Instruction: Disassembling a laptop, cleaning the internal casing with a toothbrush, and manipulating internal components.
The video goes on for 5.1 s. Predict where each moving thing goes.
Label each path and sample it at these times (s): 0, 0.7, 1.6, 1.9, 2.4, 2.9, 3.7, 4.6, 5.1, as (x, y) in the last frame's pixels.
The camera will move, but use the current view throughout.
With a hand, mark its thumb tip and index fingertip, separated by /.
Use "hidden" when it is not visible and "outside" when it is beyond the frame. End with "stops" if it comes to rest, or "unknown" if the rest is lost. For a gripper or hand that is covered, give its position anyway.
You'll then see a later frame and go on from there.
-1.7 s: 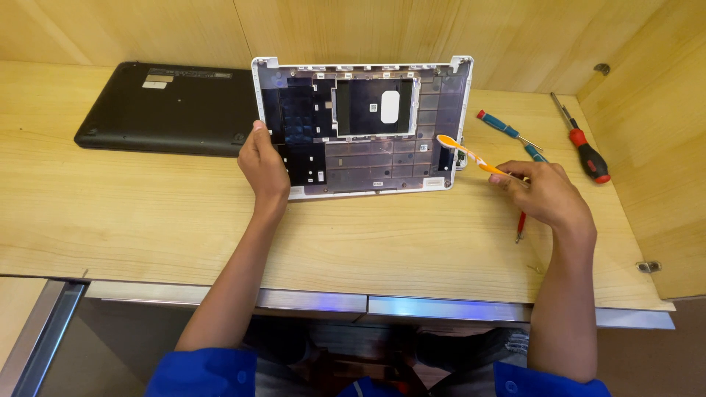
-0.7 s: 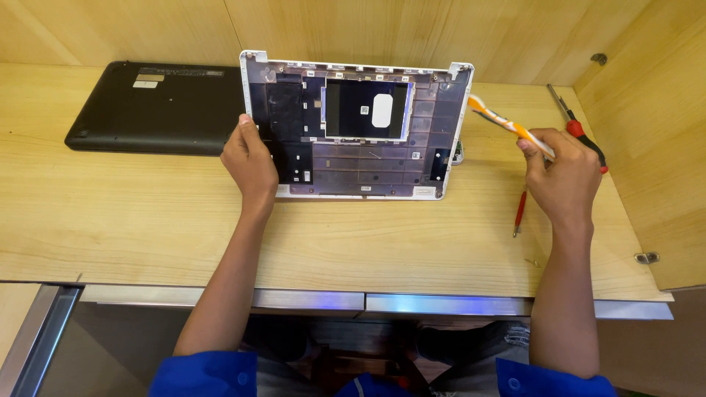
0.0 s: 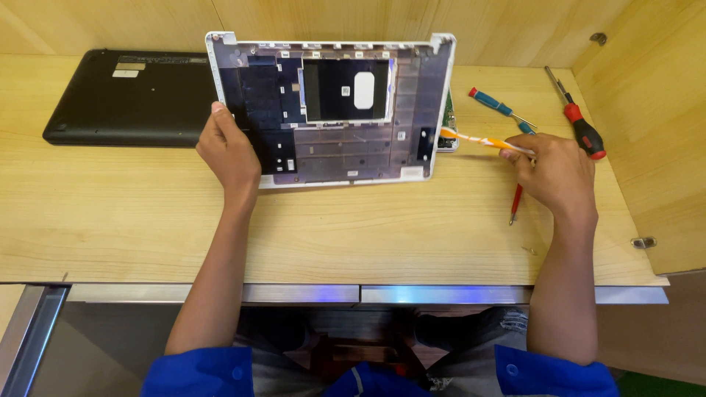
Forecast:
white laptop bottom cover: (333, 110) (338, 103) (356, 112) (343, 110) (357, 113) (361, 112) (366, 116) (336, 118) (170, 108)
orange and white toothbrush: (493, 142) (492, 107) (389, 116) (352, 115) (319, 119) (333, 118) (309, 133) (434, 83) (451, 112)
left hand: (215, 106)/(226, 143) (218, 114)/(245, 136) (248, 116)/(266, 137) (238, 116)/(259, 138) (248, 116)/(266, 141) (249, 116)/(269, 141) (270, 127)/(289, 146) (238, 110)/(253, 134) (55, 155)/(88, 142)
right hand: (514, 152)/(507, 149) (489, 127)/(498, 119) (388, 141)/(391, 144) (346, 148)/(357, 147) (323, 151)/(332, 151) (335, 149)/(339, 155) (310, 159)/(312, 170) (431, 113)/(435, 117) (454, 137)/(464, 136)

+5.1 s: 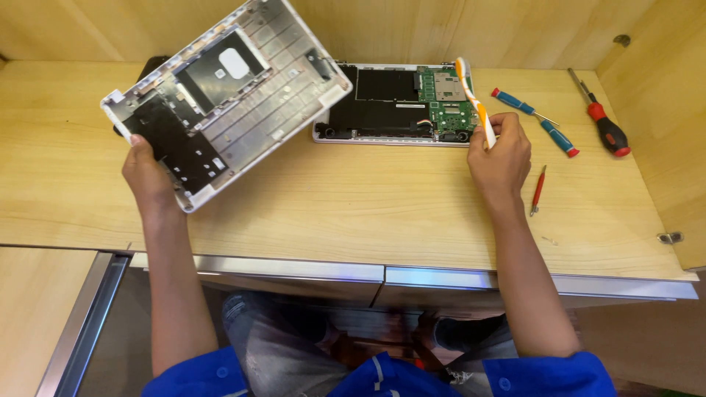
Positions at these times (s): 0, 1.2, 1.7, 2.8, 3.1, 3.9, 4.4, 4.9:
white laptop bottom cover: (226, 101) (202, 116) (197, 120) stops
orange and white toothbrush: (478, 106) (475, 112) (470, 119) (440, 146) (439, 172) (374, 195) (370, 190) (461, 196)
opened white laptop with battery and green motherboard: (394, 104) (394, 104) (396, 104) (388, 167) (385, 165) (385, 164) (384, 162) (393, 166)
left hand: (136, 137)/(160, 128) (141, 108)/(113, 107) (349, 123)/(328, 115) (352, 172)/(334, 141) (350, 172)/(334, 140) (327, 165)/(314, 135) (314, 141)/(301, 130) (326, 159)/(316, 134)
right hand: (481, 130)/(490, 128) (484, 136)/(491, 129) (475, 142)/(483, 130) (447, 155)/(452, 157) (448, 188)/(456, 190) (391, 204)/(401, 204) (384, 199)/(391, 195) (465, 216)/(476, 212)

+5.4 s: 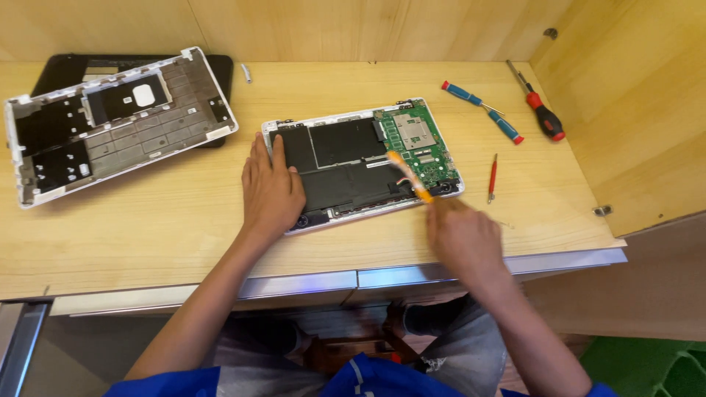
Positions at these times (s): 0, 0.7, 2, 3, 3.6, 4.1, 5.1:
orange and white toothbrush: (421, 192) (400, 180) (358, 170) (374, 141) (443, 137) (474, 203) (451, 185)
left hand: (291, 172)/(279, 140) (301, 171)/(280, 139) (304, 172)/(281, 140) stops
right hand: (428, 213)/(438, 214) (406, 194)/(412, 200) (371, 192)/(378, 194) (379, 152)/(391, 161) (449, 148)/(456, 156) (481, 218)/(483, 225) (459, 198)/(463, 200)

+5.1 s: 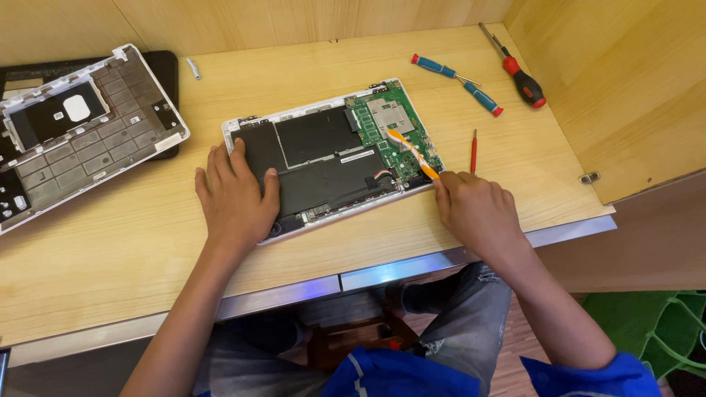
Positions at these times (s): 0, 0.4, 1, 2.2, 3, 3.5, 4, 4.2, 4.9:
orange and white toothbrush: (429, 171) (376, 124) (428, 183) (467, 188) (376, 187) (473, 202) (442, 243) (375, 261) (309, 266)
left hand: (272, 173)/(242, 144) (271, 173)/(240, 145) (271, 173)/(239, 146) (271, 172)/(245, 145) (273, 173)/(248, 147) (270, 173)/(245, 145) (270, 174)/(245, 145) (270, 172)/(245, 144) (241, 170)/(248, 149)
right hand: (438, 185)/(443, 185) (387, 139)/(398, 146) (442, 198)/(454, 203) (476, 201)/(479, 204) (389, 200)/(399, 203) (484, 217)/(493, 229) (455, 264)/(457, 257) (386, 277)/(387, 268) (320, 281)/(334, 279)

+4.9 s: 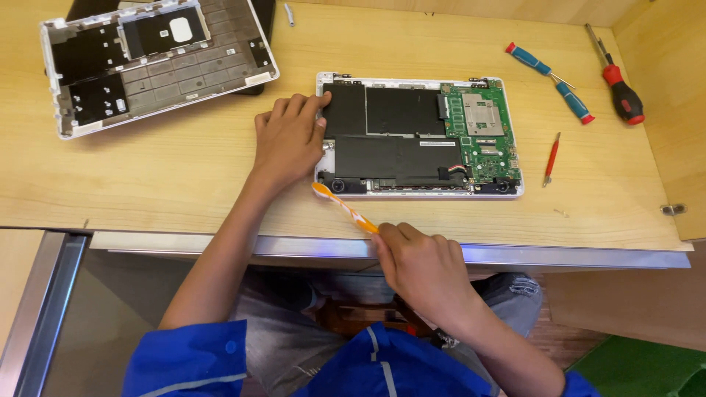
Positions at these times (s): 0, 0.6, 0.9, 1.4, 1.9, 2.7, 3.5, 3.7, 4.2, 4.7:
orange and white toothbrush: (366, 225) (361, 198) (362, 197) (588, 146) (570, 131) stops
left hand: (320, 119)/(329, 101) (310, 122)/(326, 106) (309, 123)/(326, 104) (378, 183)/(378, 171) (377, 194)/(370, 191) (391, 184)/(389, 182) (391, 185)/(388, 180) (389, 185)/(388, 180) (375, 183)/(386, 178) (378, 183)/(388, 179)
right hand: (377, 240)/(388, 243) (379, 216)/(392, 221) (382, 211)/(387, 216) (592, 166)/(601, 159) (469, 191)/(470, 180) (470, 185)/(468, 189) (438, 195)/(438, 195) (439, 186)/(440, 187) (430, 196)/(427, 201) (435, 195)/(427, 199)

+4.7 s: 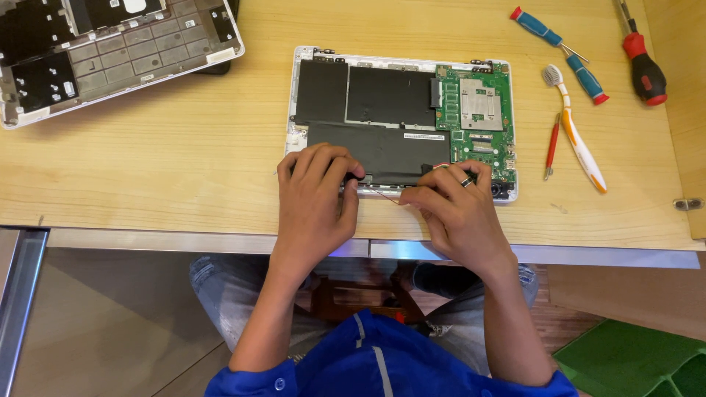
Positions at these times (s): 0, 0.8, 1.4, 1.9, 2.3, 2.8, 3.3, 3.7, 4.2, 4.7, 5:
thin red pry tool: (552, 147) (552, 147) (552, 147) (552, 147) (552, 147) (533, 162) (487, 173) (485, 170) (483, 171) (461, 177) hidden
left hand: (350, 184)/(360, 181) (363, 200)/(363, 194) (367, 193)/(365, 190) (370, 194)/(367, 180) (375, 196)/(367, 180) (371, 197)/(367, 180) (366, 196)/(363, 179) stops
right hand: (414, 198)/(405, 202) (424, 197)/(416, 195) (502, 191)/(494, 180) (541, 184)/(548, 167) (551, 161)/(576, 147) (521, 173)/(517, 160) (472, 185)/(477, 171) (473, 181)/(478, 168) (482, 182)/(491, 180) (473, 174)/(486, 186) (476, 179)/(486, 193)

